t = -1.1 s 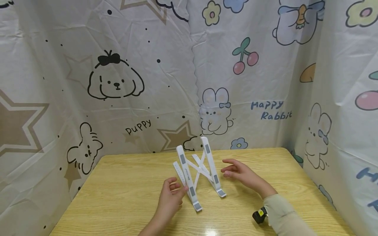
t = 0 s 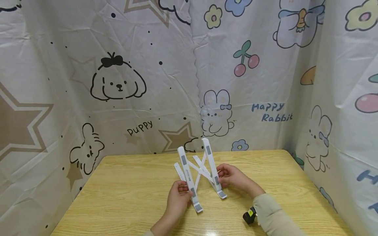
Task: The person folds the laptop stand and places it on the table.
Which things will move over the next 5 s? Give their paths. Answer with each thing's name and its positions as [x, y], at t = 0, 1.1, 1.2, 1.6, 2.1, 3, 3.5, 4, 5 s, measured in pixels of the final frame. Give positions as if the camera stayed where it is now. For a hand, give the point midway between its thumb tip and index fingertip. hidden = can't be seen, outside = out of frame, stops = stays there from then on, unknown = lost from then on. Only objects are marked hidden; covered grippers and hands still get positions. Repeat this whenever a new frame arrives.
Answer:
left hand: [190, 186] [191, 182] [191, 182] [191, 183] [192, 183] [196, 181] [199, 180] [201, 181] [204, 191]
right hand: [215, 174] [220, 182] [220, 182] [220, 183] [219, 183] [216, 183] [214, 183] [213, 183] [217, 158]

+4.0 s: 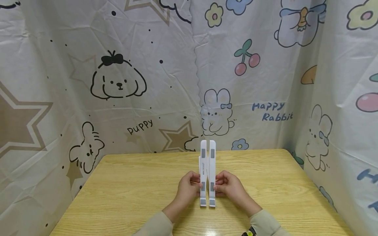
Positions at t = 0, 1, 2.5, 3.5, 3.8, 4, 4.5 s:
white folding laptop stand: [207, 173] [208, 174] [214, 174] stops
left hand: [201, 180] [204, 190] [206, 199] [197, 192] [196, 188] [196, 188] [208, 171]
right hand: [213, 182] [217, 157] [219, 145] [227, 154] [226, 153] [225, 152] [233, 159]

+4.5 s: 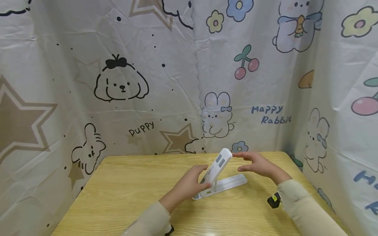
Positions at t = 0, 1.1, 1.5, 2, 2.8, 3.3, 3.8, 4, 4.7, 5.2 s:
white folding laptop stand: [216, 176] [216, 179] [216, 180] [215, 179] [215, 179] [214, 179] [214, 178] [214, 178] [212, 179] [208, 179]
left hand: [209, 173] [224, 157] [224, 157] [222, 155] [222, 156] [221, 157] [219, 157] [219, 157] [215, 156] [212, 157]
right hand: [233, 161] [238, 176] [238, 178] [239, 185] [242, 189] [240, 190] [237, 194] [236, 195] [224, 196] [217, 195]

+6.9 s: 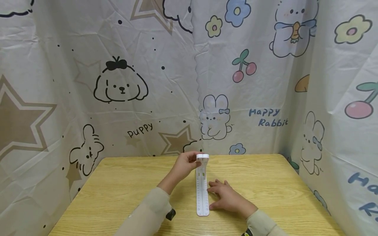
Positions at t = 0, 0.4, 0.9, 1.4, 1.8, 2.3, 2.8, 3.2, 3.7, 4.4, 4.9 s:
left hand: [202, 158] [197, 156] [193, 168] [196, 172] [198, 175] [197, 177] [197, 177] [198, 176] [198, 172] [195, 172] [198, 166]
right hand: [207, 196] [209, 186] [208, 175] [206, 174] [205, 175] [205, 177] [205, 177] [205, 176] [204, 174] [204, 170] [203, 166]

